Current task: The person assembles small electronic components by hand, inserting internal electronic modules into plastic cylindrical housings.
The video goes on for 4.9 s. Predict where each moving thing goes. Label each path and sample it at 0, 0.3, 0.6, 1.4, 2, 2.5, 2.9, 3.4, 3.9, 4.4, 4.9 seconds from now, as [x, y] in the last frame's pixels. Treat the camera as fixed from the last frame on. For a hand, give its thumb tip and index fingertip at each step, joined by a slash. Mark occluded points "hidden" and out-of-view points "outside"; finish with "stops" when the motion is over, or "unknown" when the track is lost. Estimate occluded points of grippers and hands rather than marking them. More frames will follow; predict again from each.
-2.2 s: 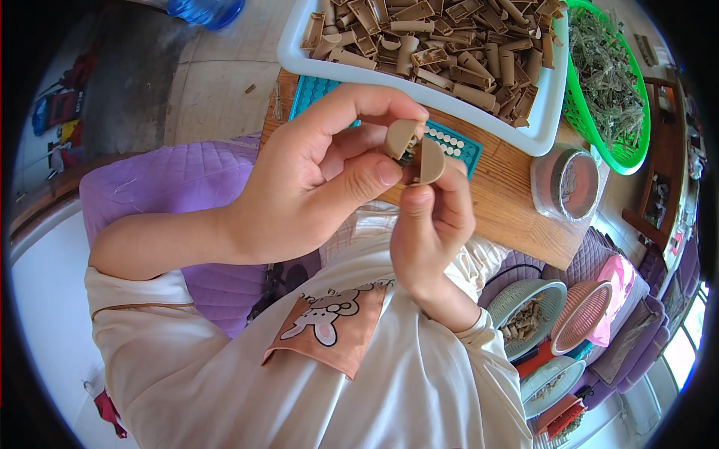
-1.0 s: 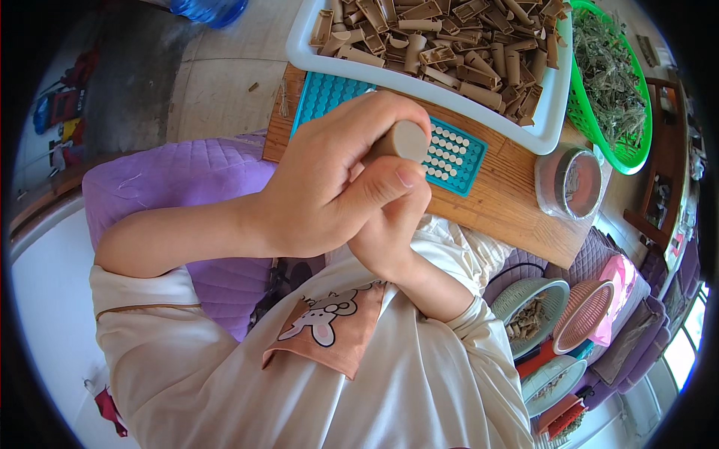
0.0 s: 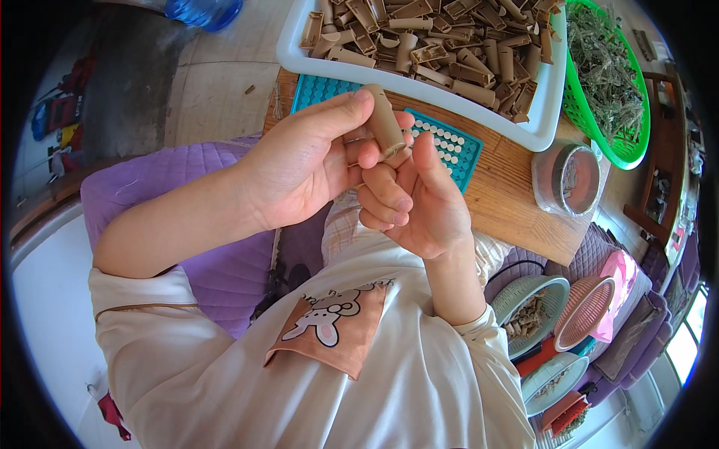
brown half-cylinder shell with LED string module: [383, 121] [408, 129] [436, 193] [385, 224] [465, 155] [403, 141] [396, 168] [388, 172] [379, 173] [374, 176] [385, 177]
brown half-cylinder cover: [388, 121] [410, 131] [445, 202] [387, 227] [467, 158] [405, 146] [400, 171] [391, 176] [383, 177] [380, 178] [392, 179]
left hand: [364, 88]/[399, 120] [398, 149]/[403, 109] [383, 198]/[403, 213] [412, 265]/[423, 196] [413, 220]/[425, 119] [406, 169]/[414, 121] [400, 174]/[412, 163] [395, 173]/[403, 175] [389, 157]/[406, 163] [373, 152]/[404, 155] [383, 149]/[410, 151]
right hand: [436, 128]/[362, 155] [468, 132]/[430, 132] [505, 182]/[426, 157] [354, 250]/[349, 226] [518, 163]/[466, 129] [406, 155]/[370, 149] [576, 182]/[572, 176] [565, 182]/[564, 171] [581, 173]/[582, 169] [573, 171]/[575, 168] [417, 171]/[428, 162]

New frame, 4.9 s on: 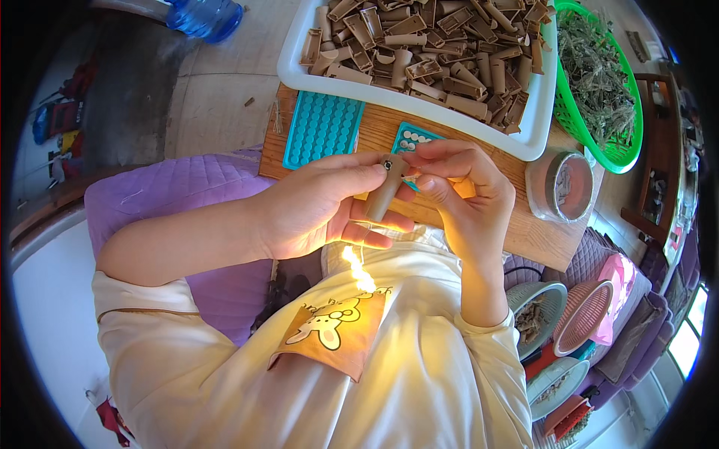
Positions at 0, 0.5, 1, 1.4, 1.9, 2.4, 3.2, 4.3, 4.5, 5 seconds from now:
brown half-cylinder shell: hidden hidden hidden hidden hidden hidden hidden [383, 189] [373, 174] [389, 150]
small circuit module with LED wire: hidden hidden hidden hidden hidden hidden hidden [663, 86] [673, 93] [417, 163]
left hand: [380, 162]/[406, 164] [380, 163]/[404, 170] [378, 160]/[398, 171] [380, 151]/[402, 163] [380, 172]/[398, 183] [384, 193]/[394, 194] [374, 150]/[390, 163] [387, 166]/[406, 175] [377, 149]/[402, 151] [392, 176]/[401, 124]
right hand: [413, 182]/[424, 174] [410, 184]/[418, 177] [398, 174]/[407, 170] [415, 160]/[421, 161] [401, 188]/[407, 170] [562, 305]/[562, 311] [432, 87]/[437, 88] [664, 94]/[663, 91] [672, 109]/[673, 104] [420, 182]/[437, 172]

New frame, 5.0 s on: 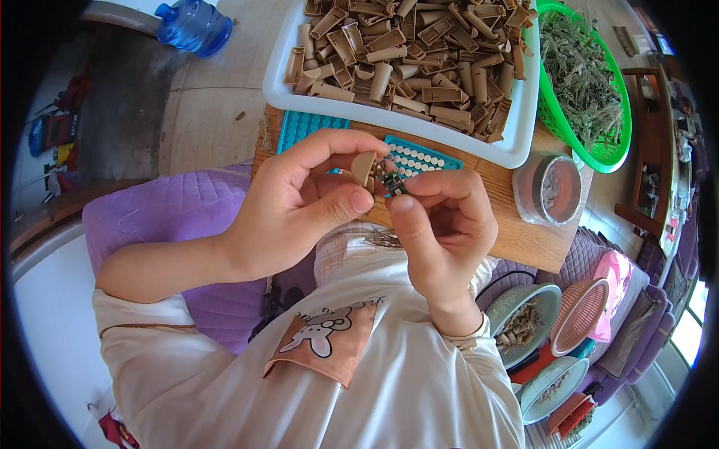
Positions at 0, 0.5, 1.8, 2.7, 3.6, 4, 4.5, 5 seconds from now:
brown half-cylinder shell: [365, 172] [368, 177] [338, 142] [361, 162] [373, 209] [374, 216] [374, 218] [372, 224]
small circuit module with LED wire: [393, 182] [384, 179] [340, 138] [356, 173] [375, 192] [376, 203] [374, 214] [374, 214]
silver button battery: hidden hidden hidden hidden [434, 188] [404, 216] [384, 219] [379, 220]
left hand: [367, 198]/[377, 145] [374, 191]/[387, 152] [328, 132]/[350, 105] [355, 183]/[369, 139] [379, 205]/[391, 175] [378, 217]/[389, 191] [377, 227]/[389, 206] [373, 228]/[391, 213]
right hand: [397, 200]/[413, 190] [389, 203]/[400, 189] [363, 183]/[390, 174] [349, 190]/[365, 151] [432, 194]/[444, 185] [408, 212]/[423, 205] [377, 228]/[397, 225] [389, 231]/[406, 227]

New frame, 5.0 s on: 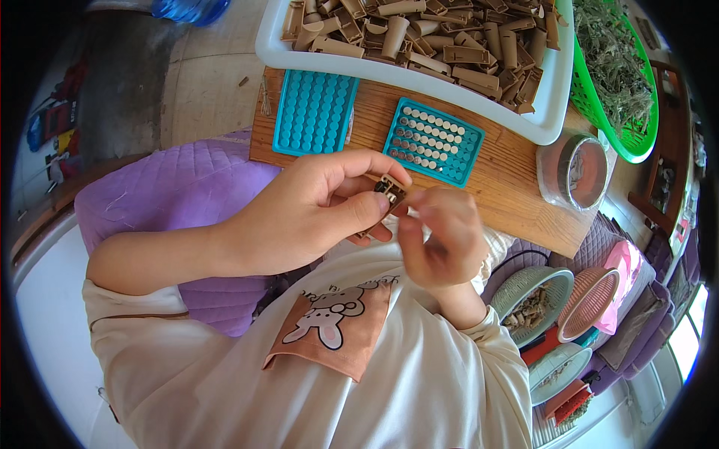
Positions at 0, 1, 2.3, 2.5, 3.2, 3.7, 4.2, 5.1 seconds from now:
brown half-cylinder shell: [383, 201] [395, 210] [391, 203] [392, 202] [388, 217] [380, 199] [376, 153] [375, 125]
small circuit module with LED wire: [386, 189] [393, 204] [388, 197] [392, 198] [389, 217] [388, 183] [380, 131] [390, 144]
brown half-cylinder cover: hidden hidden hidden hidden hidden hidden [497, 85] [424, 122]
silver button battery: hidden [426, 219] [394, 205] [397, 205] hidden hidden [381, 145] hidden
silver button battery: hidden hidden [456, 178] [416, 205] hidden hidden [379, 153] hidden
left hand: [385, 206]/[406, 187] [396, 220]/[413, 191] [396, 220]/[407, 201] [397, 218]/[411, 188] [381, 230]/[395, 207] [394, 198]/[405, 183] [366, 134]/[394, 117] [371, 168]/[382, 91]
right hand: [403, 207]/[424, 205] [419, 224]/[439, 215] [455, 175]/[466, 171] [416, 200]/[431, 197] [398, 224]/[419, 181] [481, 59]/[474, 43] [517, 103]/[514, 75] [390, 164]/[404, 125]

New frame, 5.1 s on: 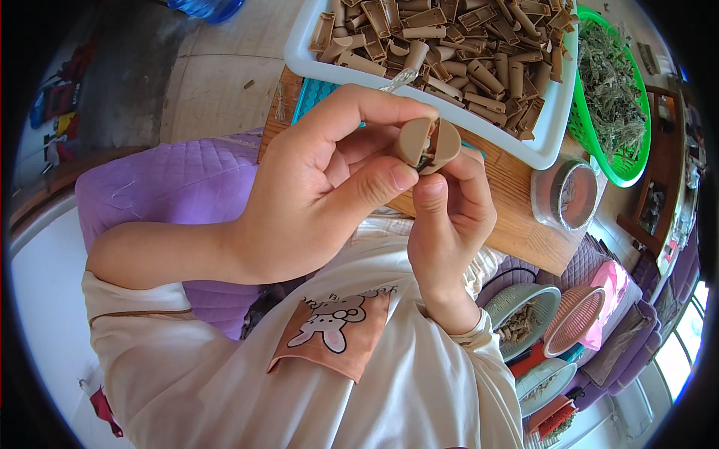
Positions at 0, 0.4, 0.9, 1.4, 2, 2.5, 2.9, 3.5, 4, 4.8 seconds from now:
brown half-cylinder shell: [413, 143] [409, 143] [416, 185] [368, 139] [387, 187] [383, 180] [389, 192] [395, 197] [401, 194] [395, 190]
brown half-cylinder cover: [446, 144] [434, 146] [419, 200] [376, 145] [394, 191] [390, 182] [395, 194] [402, 199] [408, 196] [401, 192]
left hand: [408, 180]/[421, 114] [409, 189]/[417, 119] [434, 247]/[427, 175] [356, 78]/[410, 136] [393, 168]/[408, 172] [382, 147]/[403, 172] [393, 156]/[416, 183] [402, 164]/[422, 189] [408, 163]/[427, 186] [397, 155]/[420, 188]
right hand: [413, 177]/[427, 144] [394, 176]/[411, 147] [323, 218]/[336, 199] [548, 193]/[551, 180] [561, 178]/[564, 177] [580, 196]/[580, 183] [431, 180]/[439, 170] [435, 191]/[438, 185] [431, 184]/[439, 180] [421, 171]/[427, 169]

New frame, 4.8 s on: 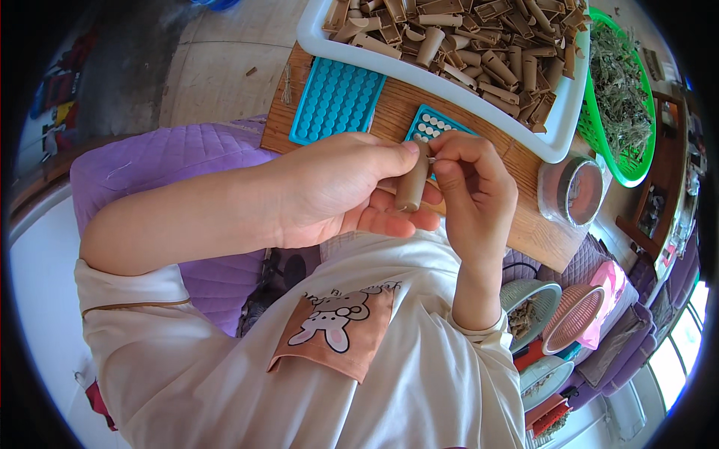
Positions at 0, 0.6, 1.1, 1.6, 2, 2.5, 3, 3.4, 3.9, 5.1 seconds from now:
brown half-cylinder shell: [410, 176] [437, 185] [420, 205] [547, 276] hidden hidden hidden hidden hidden hidden
brown half-cylinder cover: [417, 178] [448, 186] [426, 208] [549, 278] hidden hidden hidden hidden hidden hidden
brown half-cylinder shell: hidden hidden hidden hidden hidden hidden [403, 124] [390, 180] hidden [444, 157]
small circuit module with LED wire: hidden hidden hidden hidden hidden hidden hidden [630, 46] [636, 52] [456, 167]
left hand: [415, 140]/[435, 175] [441, 227]/[452, 176] [436, 276]/[471, 227] [395, 248]/[438, 218] [398, 248]/[438, 226] [411, 241]/[437, 217] [434, 139]/[439, 100] [406, 119]/[427, 123] [420, 170]/[429, 172] [451, 198]/[460, 131]
right hand: [436, 158]/[443, 156] [425, 209]/[462, 194] [414, 213]/[470, 155] [554, 285]/[555, 289] [564, 249]/[568, 241] [510, 16]/outside [419, 139]/[436, 124] [627, 61]/[629, 57] [643, 66]/[643, 64] [461, 187]/[473, 177]

